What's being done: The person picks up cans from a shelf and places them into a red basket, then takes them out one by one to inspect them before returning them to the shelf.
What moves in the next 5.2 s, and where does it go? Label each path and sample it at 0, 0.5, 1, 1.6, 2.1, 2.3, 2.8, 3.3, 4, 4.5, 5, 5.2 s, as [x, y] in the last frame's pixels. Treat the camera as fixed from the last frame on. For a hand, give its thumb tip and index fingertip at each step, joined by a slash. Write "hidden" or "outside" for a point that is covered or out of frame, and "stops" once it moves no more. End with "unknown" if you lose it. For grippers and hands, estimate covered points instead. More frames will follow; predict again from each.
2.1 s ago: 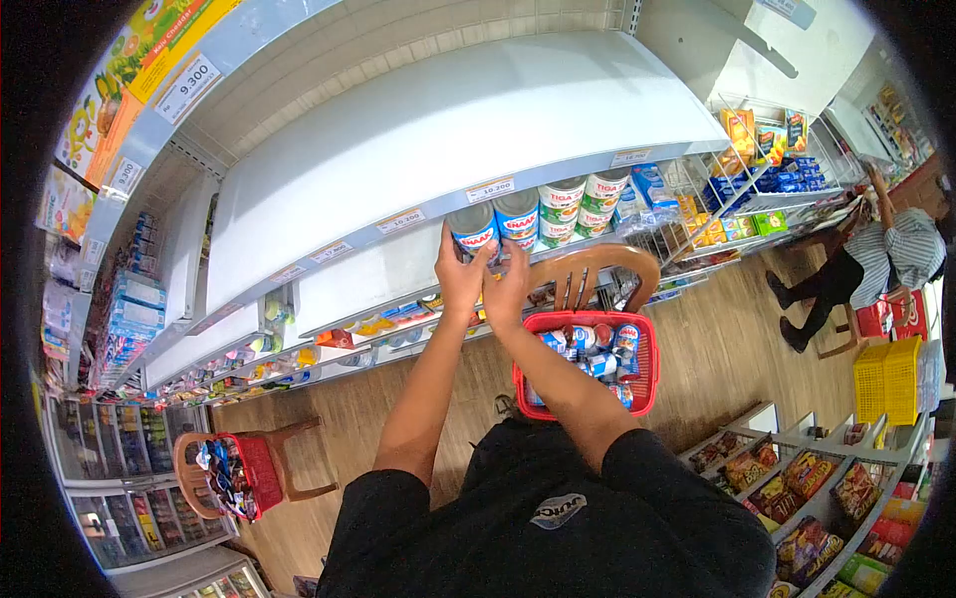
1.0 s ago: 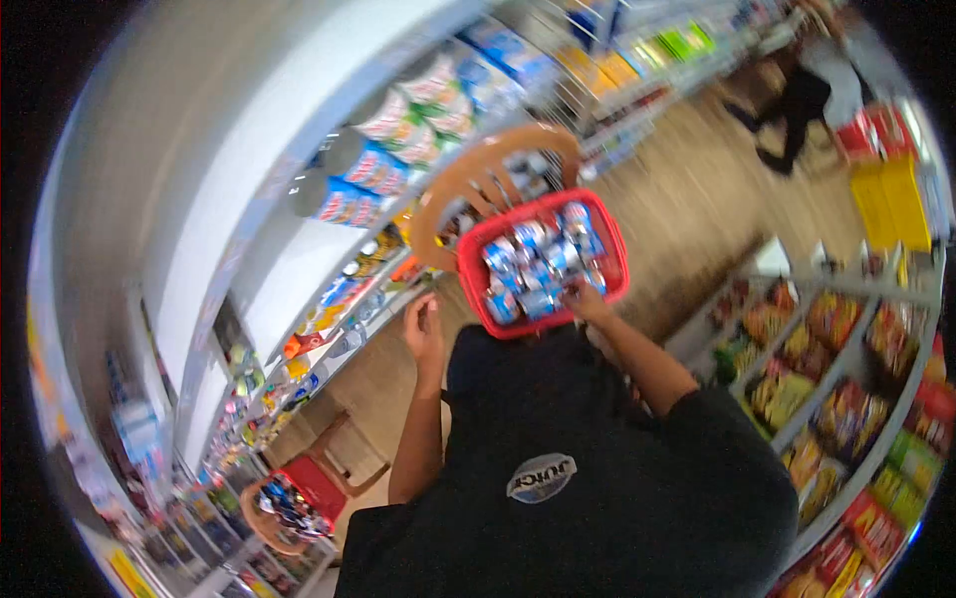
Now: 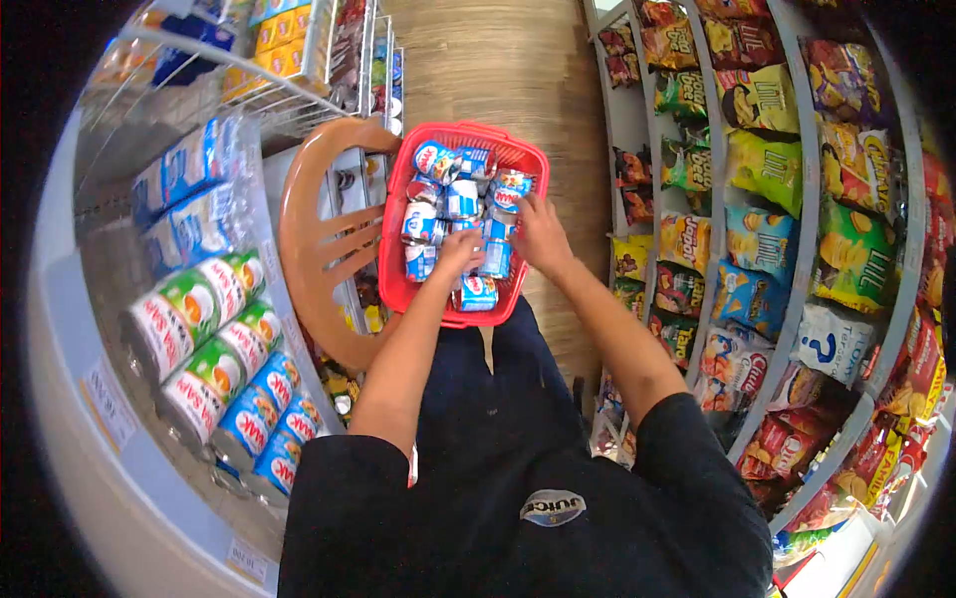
blue Enaak milk can: [509, 191] [503, 193] [499, 221] [506, 325] [522, 406] [488, 420] [386, 409] [345, 410] [294, 396] [275, 393] [268, 390] [265, 388]
left hand: [478, 223]/[478, 229] [484, 190]/[500, 201] [457, 214]/[465, 199] [413, 273]/[489, 262] [399, 339]/[537, 321] [323, 378]/[485, 318] [233, 403]/[344, 324] [375, 434]/[297, 427] [314, 403]/[285, 439] [293, 406]/[279, 441] [297, 413]/[282, 431] [295, 414]/[281, 430]
right hand: [513, 233]/[518, 194] [509, 216]/[498, 167] [482, 236]/[514, 190] [509, 372]/[530, 304] [501, 470]/[564, 392] [464, 479]/[533, 409] [413, 473]/[415, 401] [402, 434]/[335, 377] [320, 399]/[269, 380] [297, 400]/[258, 375] [295, 402]/[259, 379] [294, 391]/[256, 374]

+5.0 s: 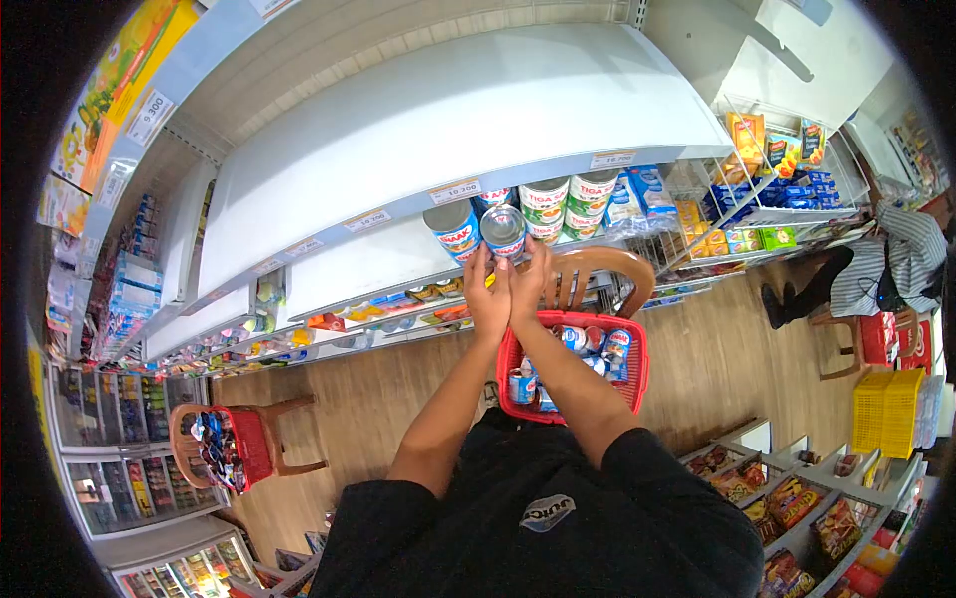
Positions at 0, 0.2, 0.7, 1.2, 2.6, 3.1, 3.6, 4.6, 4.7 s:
blue Enaak milk can: [523, 389] [523, 389] [523, 389] [523, 389] [527, 384] [531, 398] [534, 407] [611, 376] [605, 367]
left hand: [504, 258]/[483, 240] [504, 256]/[484, 239] [510, 263]/[492, 242] [518, 359]/[518, 350] [517, 385]/[541, 369] [535, 394]/[561, 391] [575, 374]/[575, 413] [608, 336]/[626, 342] [601, 364]/[608, 336]
right hand: [501, 255]/[528, 232] [504, 253]/[527, 229] [511, 257]/[531, 233] [580, 398]/[590, 395] [537, 386]/[533, 394] [536, 413]/[533, 403] [522, 404]/[542, 422] [594, 394]/[636, 380] [593, 391]/[631, 365]

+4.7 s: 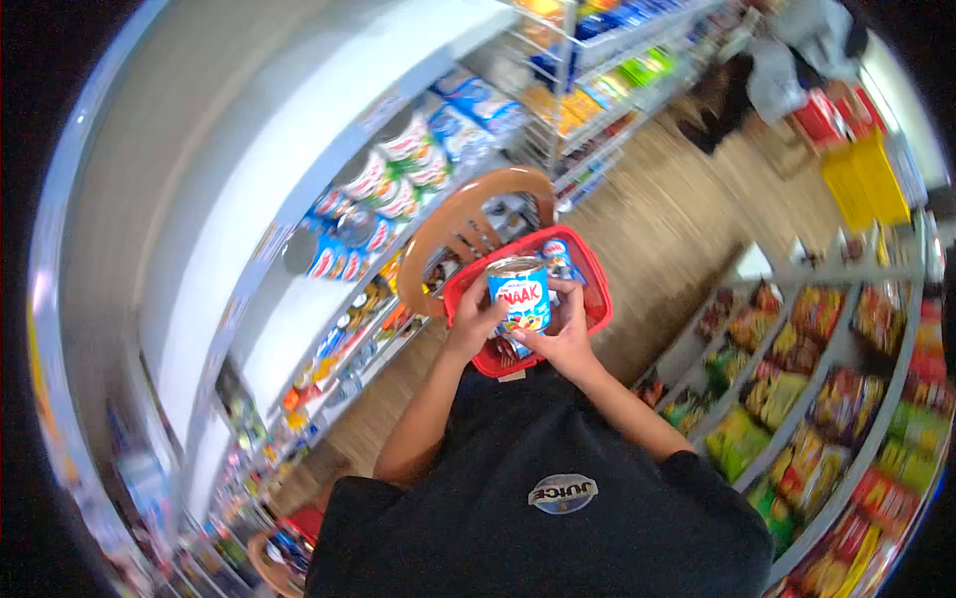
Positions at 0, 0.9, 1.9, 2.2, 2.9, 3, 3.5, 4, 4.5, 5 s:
blue Enaak milk can: [518, 296] [349, 288] [337, 263] [334, 261] [333, 261] [335, 260] stops
left hand: [508, 298]/[507, 264] [367, 302]/[323, 276] [351, 276]/[321, 263] [349, 271]/[317, 263] [279, 250]/[288, 238] [288, 240]/[298, 230] [314, 272]/[315, 262] [399, 339]/[400, 330] [492, 295]/[494, 299] [543, 254]/[536, 264]
right hand: [513, 329]/[542, 280] [358, 302]/[355, 262] [349, 278]/[351, 251] [349, 277]/[347, 249] [342, 285]/[345, 247] [344, 285]/[347, 246] [343, 285]/[349, 249] [547, 330]/[558, 324] [566, 364]/[566, 368] [546, 284]/[568, 286]

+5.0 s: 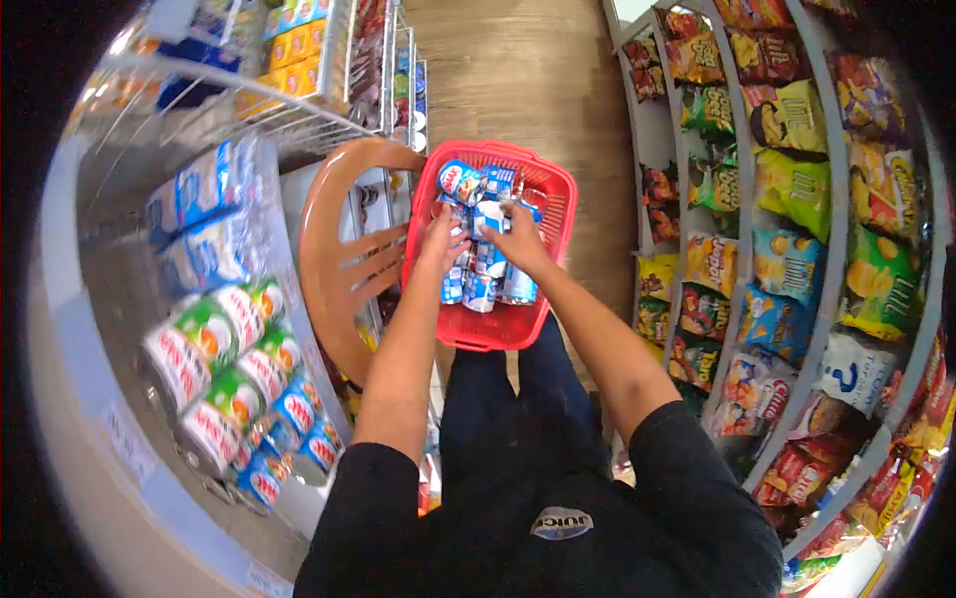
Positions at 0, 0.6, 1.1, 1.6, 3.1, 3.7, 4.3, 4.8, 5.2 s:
blue Enaak milk can: [462, 182] [470, 195] [518, 296] [577, 382] [321, 445] [271, 459] [270, 457] stops
left hand: [446, 199]/[451, 208] [436, 194]/[452, 197] [468, 253]/[522, 254] [522, 345]/[591, 322] [346, 459]/[278, 474] [282, 459]/[245, 489] [272, 458]/[248, 490] [346, 473]/[318, 497] [463, 341]/[456, 329]
right hand: [481, 225]/[502, 201] [468, 210]/[492, 178] [502, 332]/[545, 297] [572, 441]/[610, 382] [365, 472]/[301, 421] [290, 463]/[248, 445] [290, 457]/[259, 439] [426, 361]/[404, 340] [566, 231]/[569, 230]

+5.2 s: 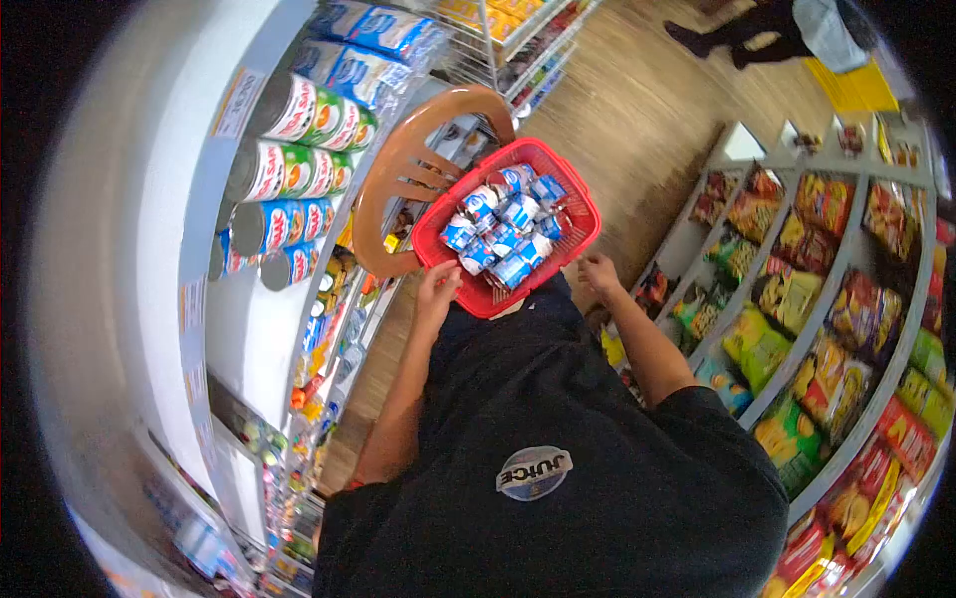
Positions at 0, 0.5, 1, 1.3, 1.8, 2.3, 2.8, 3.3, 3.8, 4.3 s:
white and blue Frisian Flag can: [518, 178] [518, 178] [553, 189] [552, 191] [541, 216] [520, 253] [489, 327] [503, 333] [458, 367] [422, 387]
left hand: [455, 269]/[454, 259] [485, 232]/[484, 226] [551, 188]/[540, 171] [545, 184]/[542, 176] [542, 185]/[545, 197] [510, 213]/[530, 226] [471, 280]/[510, 285] [461, 289]/[508, 287] [417, 327]/[469, 312] [389, 345]/[437, 334]
right hand: [572, 256]/[574, 258] [515, 288]/[531, 283] [541, 206]/[573, 198] [544, 199]/[576, 197] [561, 223]/[524, 225] [511, 262]/[529, 261] [475, 339]/[502, 320] [487, 358]/[521, 327] [447, 387]/[482, 349] [410, 406]/[447, 371]

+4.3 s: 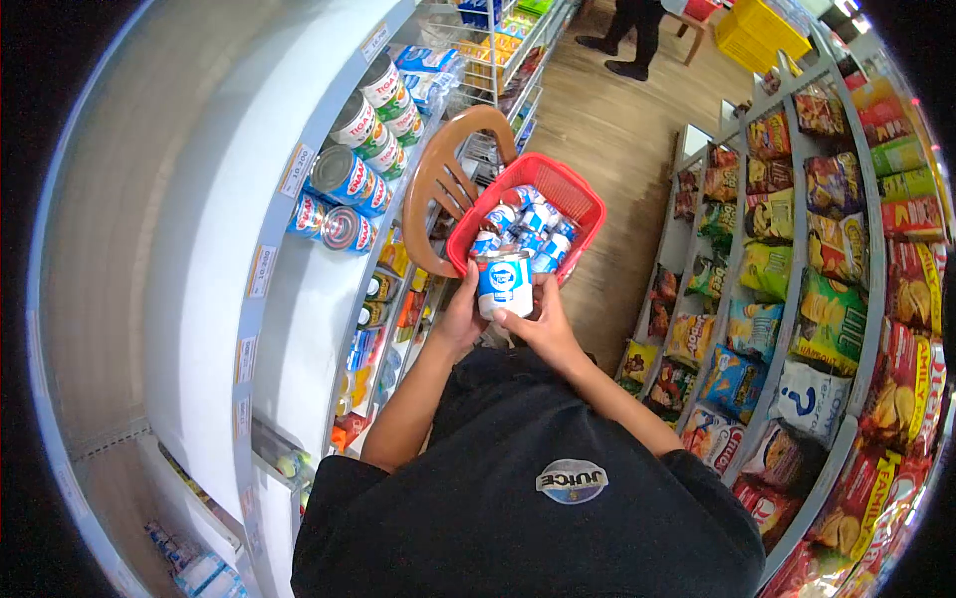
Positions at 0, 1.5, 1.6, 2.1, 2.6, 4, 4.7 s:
white and blue Frisian Flag can: [505, 286] [515, 277] [510, 271] [372, 326] [311, 299] [332, 277] [329, 285]
left hand: [467, 257]/[507, 251] [469, 263]/[494, 250] [465, 261]/[484, 246] [395, 343]/[329, 329] [330, 300]/[280, 305] [351, 277]/[303, 285] [460, 307]/[458, 305]
right hand: [495, 310]/[522, 279] [518, 307]/[531, 262] [519, 301]/[526, 253] [401, 356]/[366, 301] [334, 306]/[284, 284] [364, 264]/[330, 254] [625, 278]/[623, 282]

